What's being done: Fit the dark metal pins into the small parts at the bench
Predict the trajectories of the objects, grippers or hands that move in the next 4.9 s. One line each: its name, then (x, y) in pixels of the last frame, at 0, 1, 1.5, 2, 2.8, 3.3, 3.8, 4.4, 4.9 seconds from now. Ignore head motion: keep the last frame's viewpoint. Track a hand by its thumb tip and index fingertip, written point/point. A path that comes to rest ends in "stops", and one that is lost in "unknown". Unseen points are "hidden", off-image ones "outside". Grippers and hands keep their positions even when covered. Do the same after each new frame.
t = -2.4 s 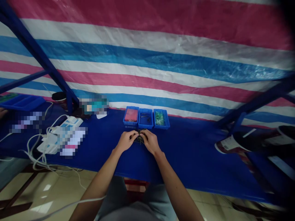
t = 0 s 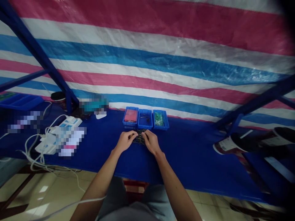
dark metal pin: hidden hidden hidden (151, 143) (153, 141) (148, 139) (137, 136) (138, 134) hidden
right hand: (143, 133)/(143, 138) (157, 140)/(157, 139) (155, 145)/(156, 146) (153, 144)/(155, 145) (156, 144)/(156, 144) (148, 141)/(148, 142) (140, 137)/(139, 137) (139, 134)/(138, 135) (140, 135)/(136, 135)

